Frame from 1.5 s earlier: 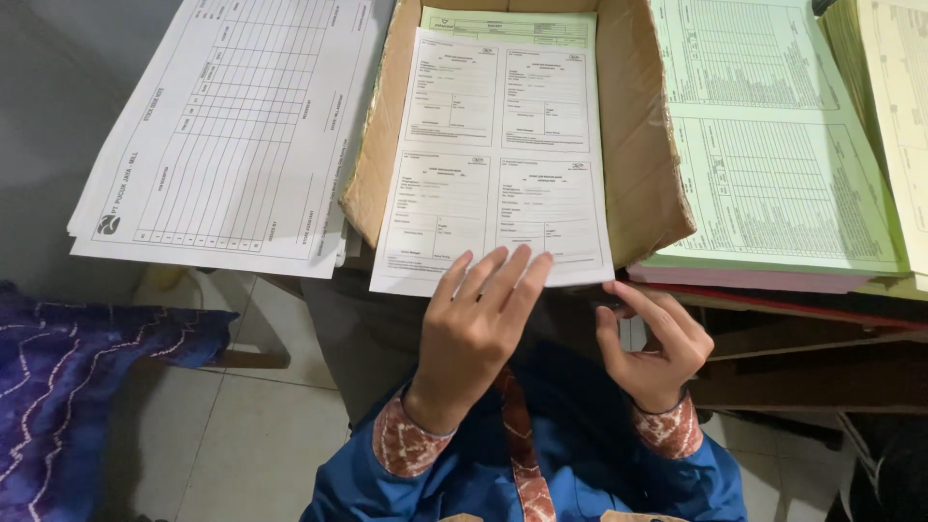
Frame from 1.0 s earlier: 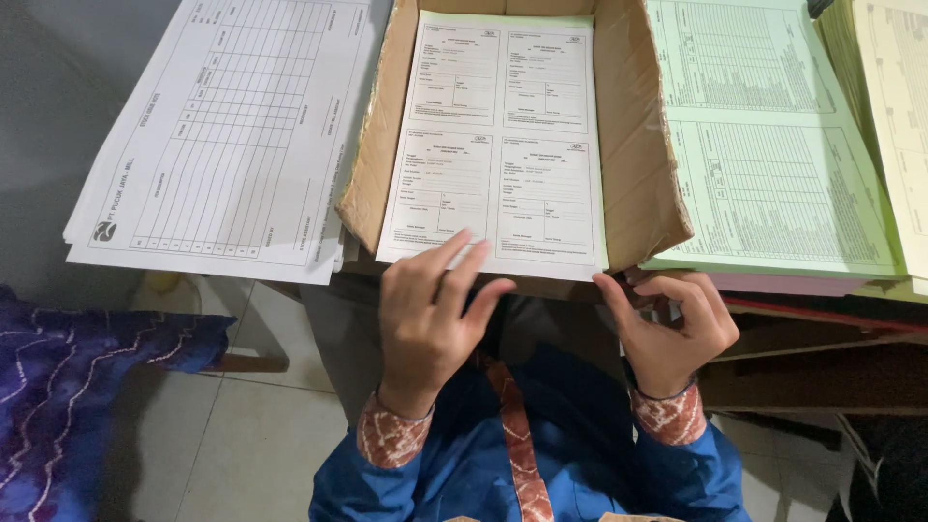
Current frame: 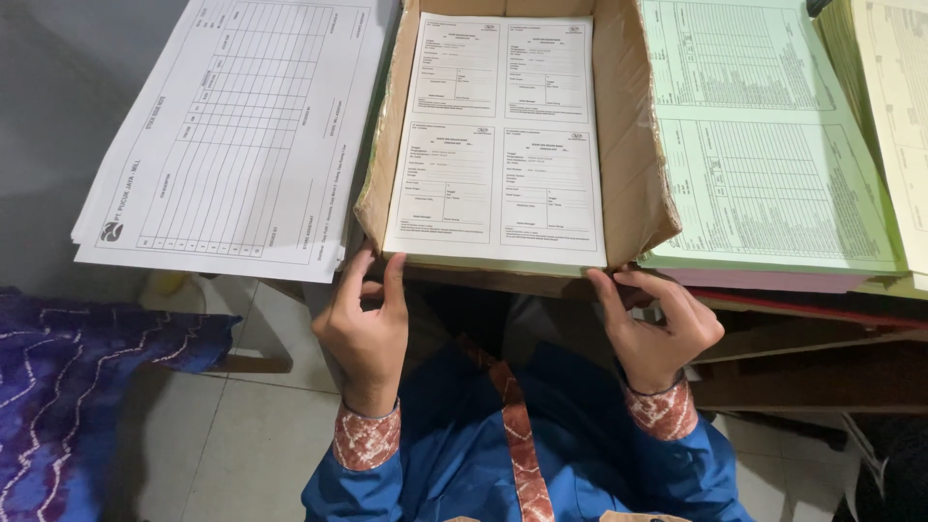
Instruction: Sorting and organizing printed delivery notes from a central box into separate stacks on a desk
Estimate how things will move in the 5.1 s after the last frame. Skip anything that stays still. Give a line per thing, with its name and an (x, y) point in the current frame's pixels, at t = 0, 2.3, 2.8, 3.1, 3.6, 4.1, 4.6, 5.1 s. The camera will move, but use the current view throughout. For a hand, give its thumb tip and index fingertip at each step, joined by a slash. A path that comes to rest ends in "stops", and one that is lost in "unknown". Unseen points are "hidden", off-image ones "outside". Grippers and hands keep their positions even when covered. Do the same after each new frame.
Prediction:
yellow sheet with table and emblem: (900, 116) outside (697, 168) (545, 139) (502, 176) (508, 133) stops
green sheet with two table forms: (754, 116) (754, 116) (754, 116) (754, 116) (754, 116) (754, 116) (754, 116) (780, 117)
left hand: (400, 258)/(371, 252) (432, 285)/(429, 276) (579, 264)/(612, 232) (502, 280)/(485, 247) (396, 323)/(386, 292) (501, 295)/(489, 259) (501, 285)/(488, 246) (484, 279)/(466, 243)
right hand: (592, 264)/(619, 276) outside/(925, 225) (646, 307)/(629, 295) (586, 329)/(608, 282) (591, 291)/(579, 291) (565, 275)/(563, 267) (700, 287)/(666, 284) (746, 259)/(718, 247)

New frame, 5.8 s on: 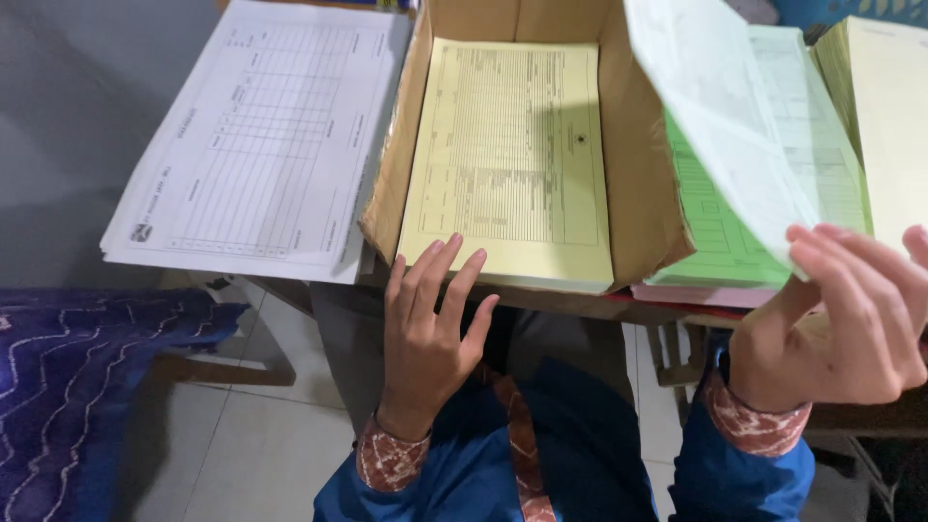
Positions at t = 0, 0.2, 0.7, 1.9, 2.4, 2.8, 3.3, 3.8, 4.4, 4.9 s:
green sheet with two table forms: (725, 123) (634, 180) (543, 242) (491, 192) (499, 177) (507, 153) stops
left hand: (492, 291)/(482, 254) (470, 248)/(465, 213) (417, 270)/(414, 289) (579, 298)/(584, 280) (516, 331)/(498, 278) (518, 306)/(497, 255) (503, 305)/(482, 269) (477, 310)/(455, 284) (410, 283)/(360, 266) (431, 282)/(402, 266)
right hand: (830, 241)/(803, 241) (733, 371)/(734, 329) (828, 243)/(817, 266) (595, 310)/(587, 281) (589, 309)/(587, 295) (583, 288)/(577, 292) (584, 283)/(580, 287) (613, 288)/(620, 299) (604, 284)/(654, 282) (608, 280)/(629, 291)

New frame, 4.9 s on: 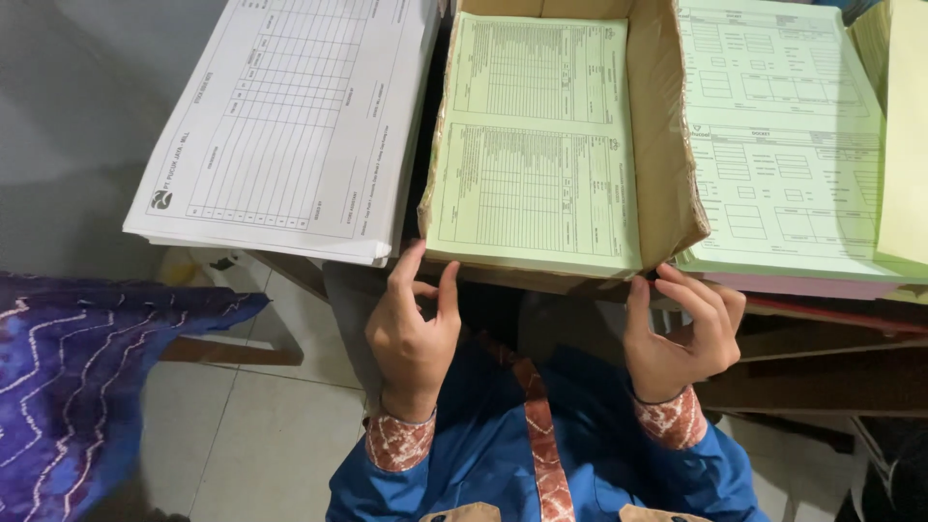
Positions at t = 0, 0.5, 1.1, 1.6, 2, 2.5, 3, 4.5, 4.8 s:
open cardboard box: (560, 133) (539, 94) stops
white sheet with large table: (294, 113) (294, 113) (273, 177) (514, 163) (621, 140) (663, 172) (645, 191) (558, 156) (556, 148)
left hand: (450, 265)/(422, 247) (325, 279)/(321, 221) (262, 300)/(276, 300) (453, 329)/(441, 342) (469, 244)/(477, 242) (478, 216)/(496, 214) (499, 215)/(519, 208) (486, 277)/(496, 264) (507, 288)/(512, 256)
right hand: (633, 269)/(655, 282) (686, 290)/(682, 298) (606, 250)/(614, 247) (592, 132)/(664, 97) (743, 153)/(747, 168) (758, 260)/(810, 240) (701, 307)/(697, 277) (566, 290)/(583, 265) (593, 279)/(589, 266)

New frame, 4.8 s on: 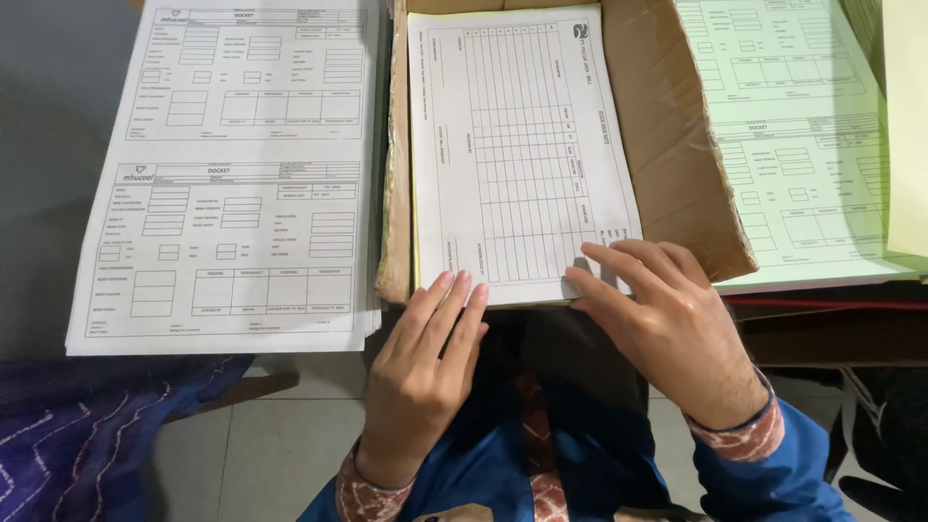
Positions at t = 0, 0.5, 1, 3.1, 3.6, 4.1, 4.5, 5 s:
open cardboard box: (548, 149) (548, 149) (520, 171) (514, 180) stops
white sheet with large table: (519, 149) (513, 157) (498, 163) (486, 154) (486, 154) (486, 154) (486, 154) hidden
blank yellow sheet: (906, 116) (906, 116) (906, 116) (906, 116) (847, 141) (800, 160) (574, 179) (494, 165)
left hand: (484, 320)/(484, 286) (453, 321)/(435, 339) (414, 312)/(381, 305) (389, 299)/(360, 287) (390, 299)/(360, 287) (390, 301)/(372, 294) (506, 344)/(526, 324) (444, 327)/(469, 301)
right hand: (580, 293)/(574, 280) (665, 304)/(694, 309) (612, 297)/(661, 286) unknown

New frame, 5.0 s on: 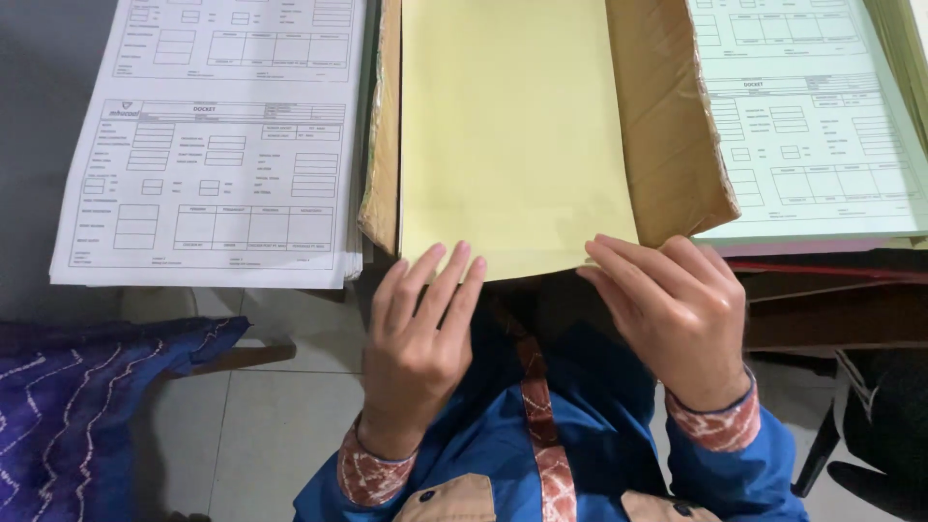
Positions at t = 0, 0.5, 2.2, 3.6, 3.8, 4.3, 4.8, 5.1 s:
green docket sheet: (798, 84) (798, 84) (785, 122) (506, 109) (504, 109) (486, 106) stops
white docket sheet: (220, 99) (220, 99) (220, 99) (220, 99) (220, 99) (220, 99) (205, 141) (259, 159)
left hand: (455, 286)/(481, 261) (503, 290)/(496, 247) (497, 290)/(493, 259) (418, 267)/(383, 265) (413, 261)/(389, 263) (299, 307)/(281, 277) (210, 272)/(229, 271) (286, 300)/(278, 318)
right hand: (580, 260)/(592, 247) (738, 249)/(722, 236) (832, 223)/(813, 242) (610, 247)/(656, 264) (609, 245)/(647, 265) (611, 257)/(632, 292) (614, 246)/(634, 278) (611, 248)/(633, 280)

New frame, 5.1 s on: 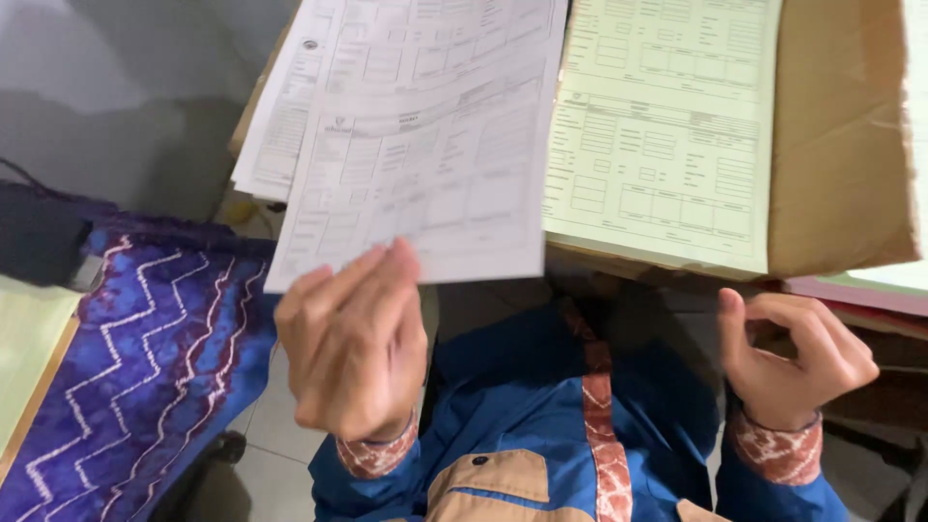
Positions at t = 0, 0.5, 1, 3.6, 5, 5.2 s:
white docket sheet: (428, 116) (654, 141) (662, 162) (663, 102) hidden hidden
yellow sheet with three forms: hidden hidden hidden outside (666, 110) (665, 112)
left hand: (421, 257)/(418, 273) (702, 370)/(705, 360) (733, 344)/(735, 329) (635, 277)/(644, 241) (599, 256)/(610, 241) (556, 261)/(541, 260)
right hand: (730, 278)/(747, 316) (760, 357)/(780, 336) (803, 315)/(815, 317) outside (724, 276)/(729, 280) (742, 279)/(764, 295)

